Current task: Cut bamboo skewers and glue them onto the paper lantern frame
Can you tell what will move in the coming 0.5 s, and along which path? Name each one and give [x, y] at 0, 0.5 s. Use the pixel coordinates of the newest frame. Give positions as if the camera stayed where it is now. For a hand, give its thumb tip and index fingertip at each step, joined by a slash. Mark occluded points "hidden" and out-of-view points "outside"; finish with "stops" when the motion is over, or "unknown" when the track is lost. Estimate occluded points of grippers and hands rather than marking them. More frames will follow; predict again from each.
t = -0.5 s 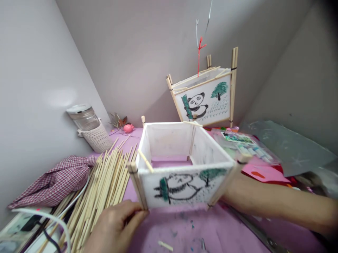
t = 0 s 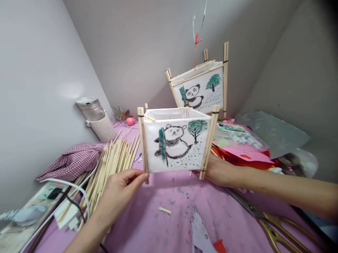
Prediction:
open panda paper lantern frame: [177, 143] [178, 151]
left hand: [148, 174]/[149, 180] [147, 185]/[152, 191]
right hand: [196, 173]/[194, 175] [232, 155]/[225, 157]

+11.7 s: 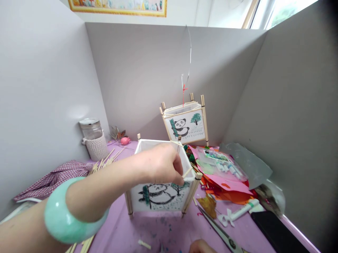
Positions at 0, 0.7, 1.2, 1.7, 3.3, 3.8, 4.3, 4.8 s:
short bamboo piece: hidden hidden hidden hidden outside outside outside [166, 246]
left hand: [183, 185]/[182, 180] [178, 181]/[182, 181] [177, 181]/[181, 184] [176, 180]/[181, 188] [138, 219]/[156, 234] [147, 240]/[165, 221] [170, 245]/[169, 248] [166, 233]/[162, 241]

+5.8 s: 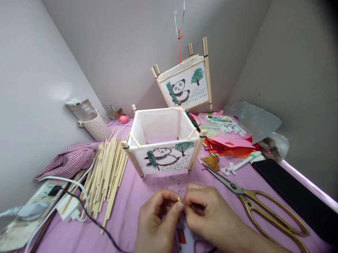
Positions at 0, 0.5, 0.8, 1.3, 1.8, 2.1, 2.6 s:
short bamboo piece: [179, 200] [175, 198] [179, 198] [183, 200] [184, 201] [177, 198] [168, 196]
left hand: [181, 202]/[179, 203] [176, 193]/[178, 191] [182, 197]/[177, 198] [179, 202]/[186, 205] [182, 202]/[187, 205] [178, 195]/[178, 202] [169, 190]/[171, 198]
right hand: [188, 210]/[193, 220] [189, 182]/[193, 196] [184, 192]/[178, 191] [190, 196]/[189, 205] [184, 198]/[190, 202] [192, 185]/[196, 194] unknown

